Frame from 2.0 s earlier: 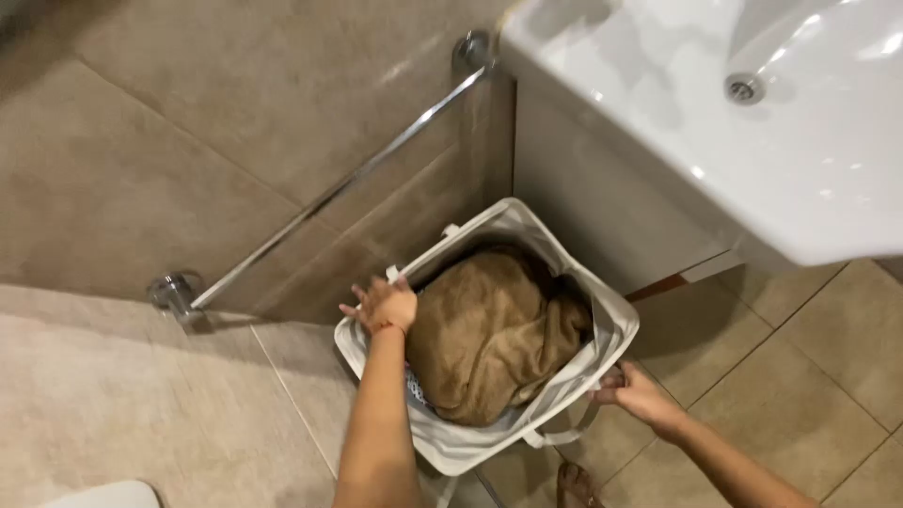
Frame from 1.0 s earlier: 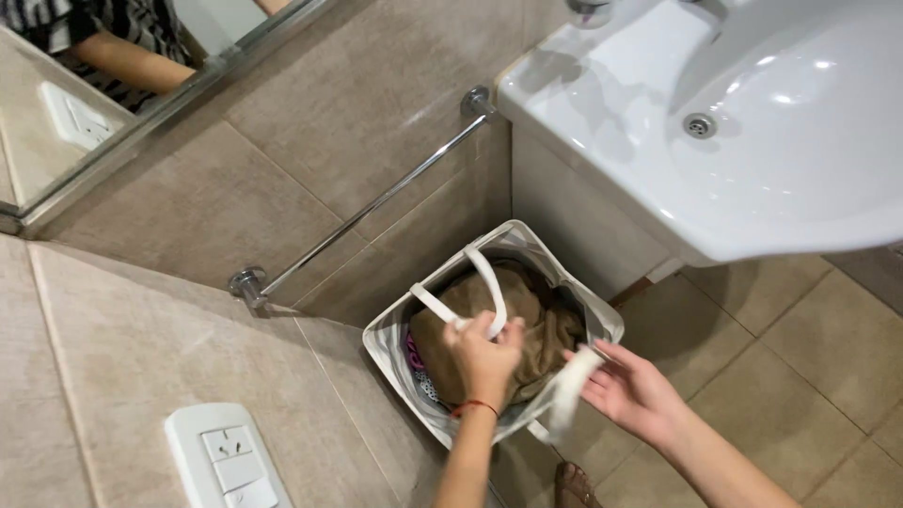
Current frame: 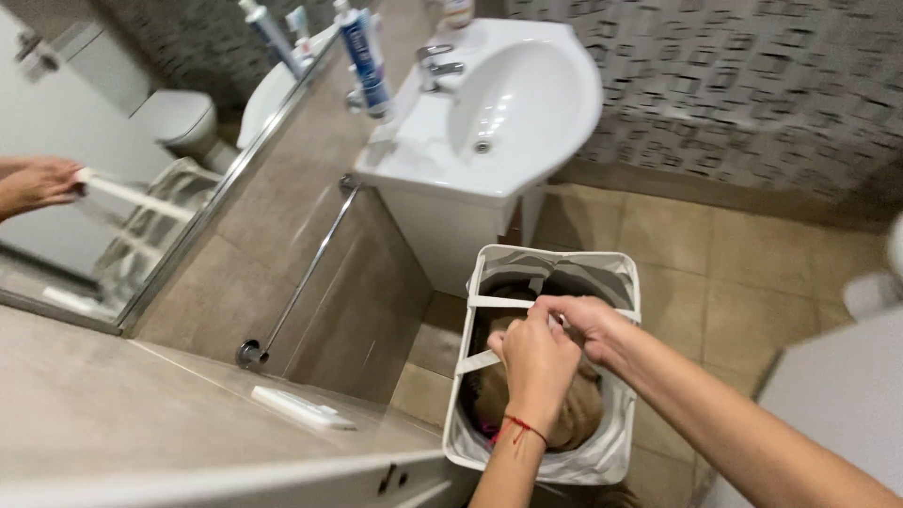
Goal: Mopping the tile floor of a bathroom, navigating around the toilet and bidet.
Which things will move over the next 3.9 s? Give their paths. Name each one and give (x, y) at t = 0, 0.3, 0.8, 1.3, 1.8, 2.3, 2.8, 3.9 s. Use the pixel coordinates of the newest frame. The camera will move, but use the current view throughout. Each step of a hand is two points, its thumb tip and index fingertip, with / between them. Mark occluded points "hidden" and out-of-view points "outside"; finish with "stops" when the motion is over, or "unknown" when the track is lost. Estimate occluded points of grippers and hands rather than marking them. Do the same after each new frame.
grey and white fabric laundry basket: (543, 364) (648, 422) outside outside outside outside outside outside
left hand: (554, 325)/(552, 319) (653, 395)/(650, 381) outside outside outside outside outside outside
right hand: (537, 307)/(542, 314) (627, 342)/(632, 357) (775, 501)/outside outside outside outside outside outside

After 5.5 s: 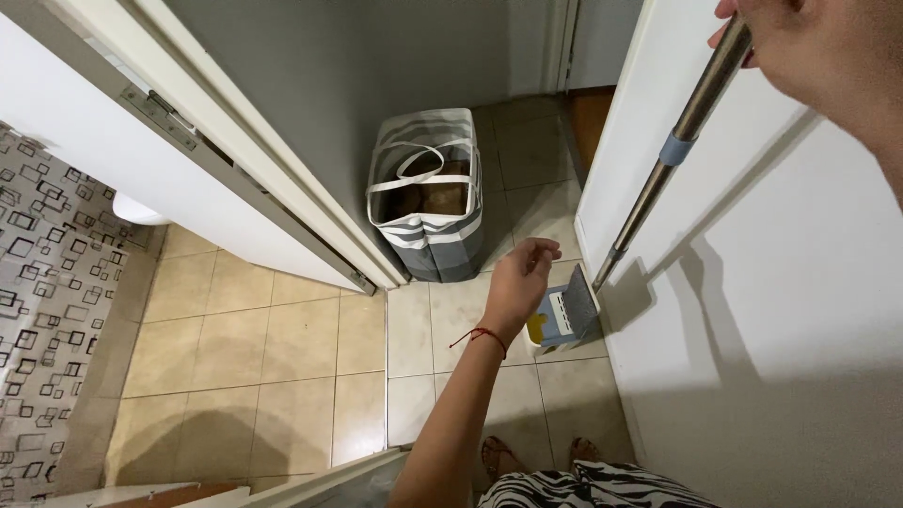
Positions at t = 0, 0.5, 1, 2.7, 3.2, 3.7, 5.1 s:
flat mop with metal pole and grey grip: (674, 150) (680, 146) hidden hidden hidden (646, 199) (508, 124)
left hand: (548, 253)/(555, 249) (559, 254)/(568, 249) (572, 255)/(579, 252) (551, 257)/(559, 255) (561, 249)/(569, 247) (561, 256)/(572, 255) (425, 187)/(404, 164)

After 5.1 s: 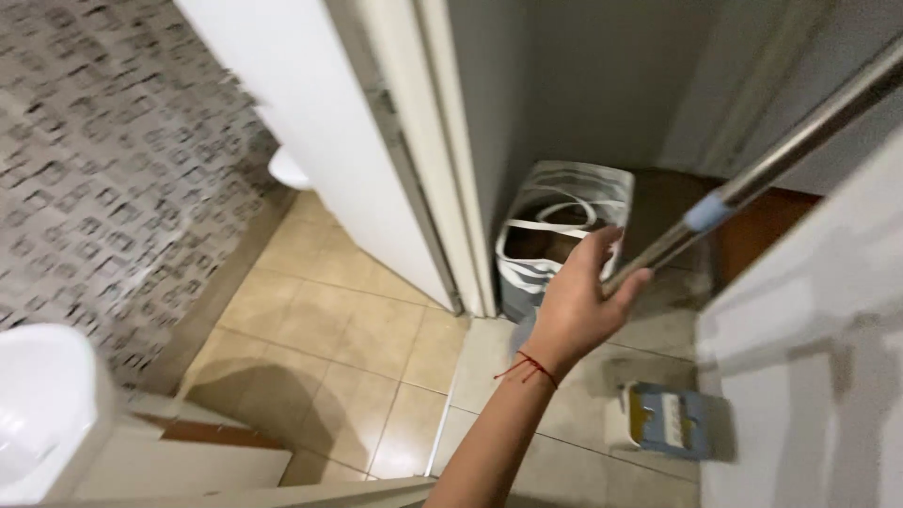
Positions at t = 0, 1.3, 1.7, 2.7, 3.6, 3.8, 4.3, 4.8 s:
flat mop with metal pole and grey grip: (703, 216) (162, 108) (59, 140) (65, 185) (90, 240) (80, 261) (33, 259) (38, 240)
left hand: (638, 270)/(617, 238) (232, 181)/(229, 180) (114, 158)/(108, 164) (120, 216)/(115, 218) (140, 267)/(137, 268) (129, 288)/(127, 291) (71, 285)/(83, 292) (86, 263)/(89, 271)
right hand: (854, 37)/(842, 68) outside/(81, 17) outside outside/(25, 91) (49, 157)/(68, 164) (40, 182)/(57, 188) outside outside/(1, 176)

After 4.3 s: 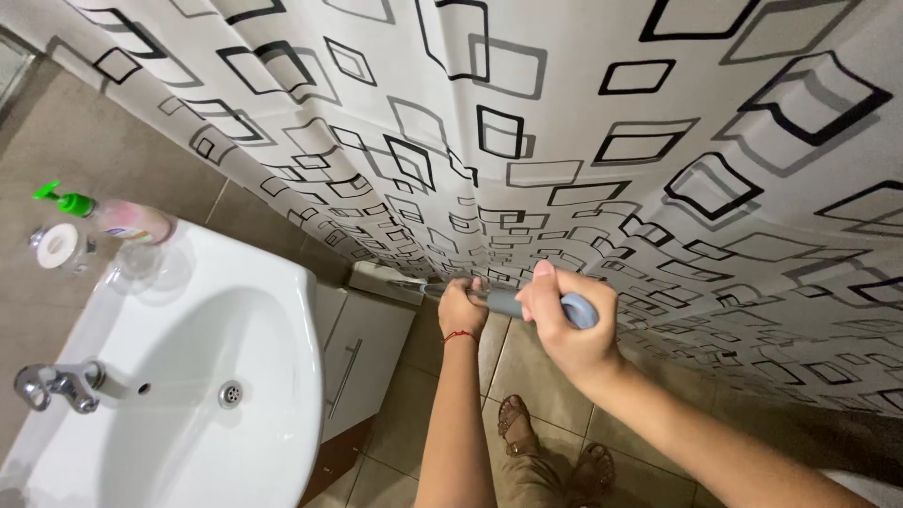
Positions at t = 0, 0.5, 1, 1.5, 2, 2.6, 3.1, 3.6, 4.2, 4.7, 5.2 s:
flat mop with metal pole and grey grip: (473, 295) (504, 302) (467, 301) (443, 307) (443, 296) (428, 272) (428, 273) (378, 241) (393, 229) (384, 240) (409, 264)
left hand: (479, 277)/(475, 285) (515, 294)/(506, 291) (477, 293)/(469, 296) (452, 285)/(448, 292) (452, 287)/(452, 287) (450, 273)/(445, 271) (438, 273)/(444, 266) (401, 237)/(399, 241) (420, 237)/(413, 240) (416, 236)/(407, 255) (456, 252)/(445, 262)
right hand: (542, 267)/(533, 308) (594, 285)/(598, 327) (526, 304)/(519, 326) (455, 313)/(480, 341) (475, 289)/(479, 312) (432, 234)/(445, 262) (451, 235)/(450, 265) (339, 174)/(364, 196) (371, 160)/(381, 185) (331, 153)/(354, 184) (346, 163)/(381, 203)

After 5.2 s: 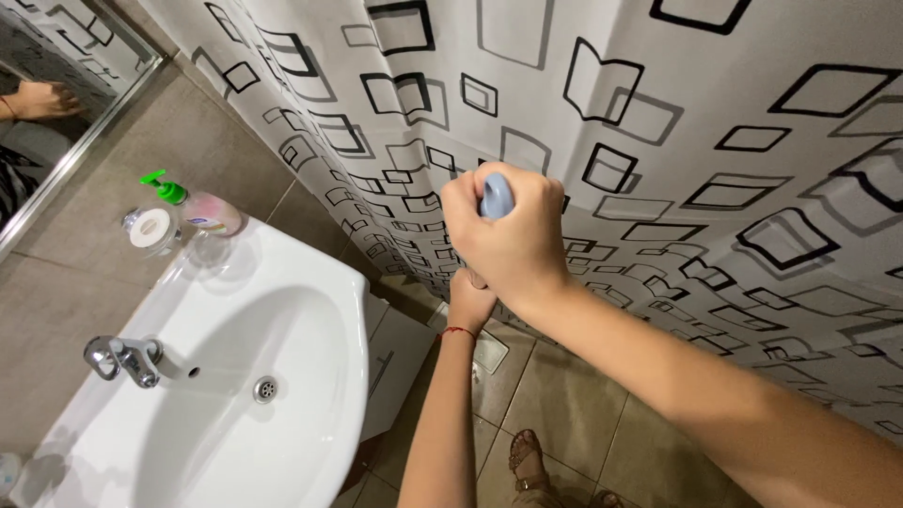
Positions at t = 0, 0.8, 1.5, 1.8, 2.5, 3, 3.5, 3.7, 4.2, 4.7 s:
flat mop with metal pole and grey grip: (476, 279) (399, 245) (451, 265) (551, 287) outside outside outside outside outside outside
left hand: (507, 275)/(494, 284) (426, 217)/(420, 206) (475, 268)/(472, 279) (562, 301)/(544, 304) outside outside outside outside outside outside
right hand: (466, 180)/(493, 218) (364, 207)/(392, 212) (368, 161)/(405, 184) (554, 166)/(581, 197) unknown

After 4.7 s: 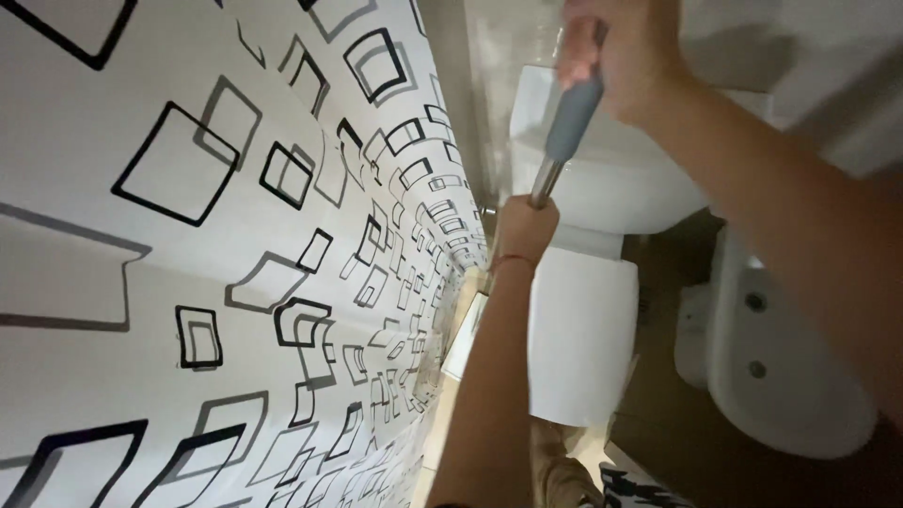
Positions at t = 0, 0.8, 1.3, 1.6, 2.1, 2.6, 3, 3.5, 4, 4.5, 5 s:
flat mop with metal pole and grey grip: (540, 193) (513, 109) (554, 106) (552, 129) (503, 242) (496, 280) (515, 154) (545, 165) (460, 332) outside outside
left hand: (544, 197)/(543, 214) (522, 114)/(522, 138) (570, 108)/(560, 141) (569, 132)/(558, 158) (516, 233)/(511, 249) (514, 256)/(506, 272) (521, 136)/(514, 164) (549, 166)/(547, 188) (478, 301)/(474, 312) (602, 482)/(582, 501) (791, 479)/(751, 494)
right hand: outside/(590, 27) outside outside outside/(560, 13) (508, 60)/(514, 110) (490, 120)/(528, 159) (488, 14)/(518, 29) outside/(612, 22) (403, 209)/(428, 245) outside outside

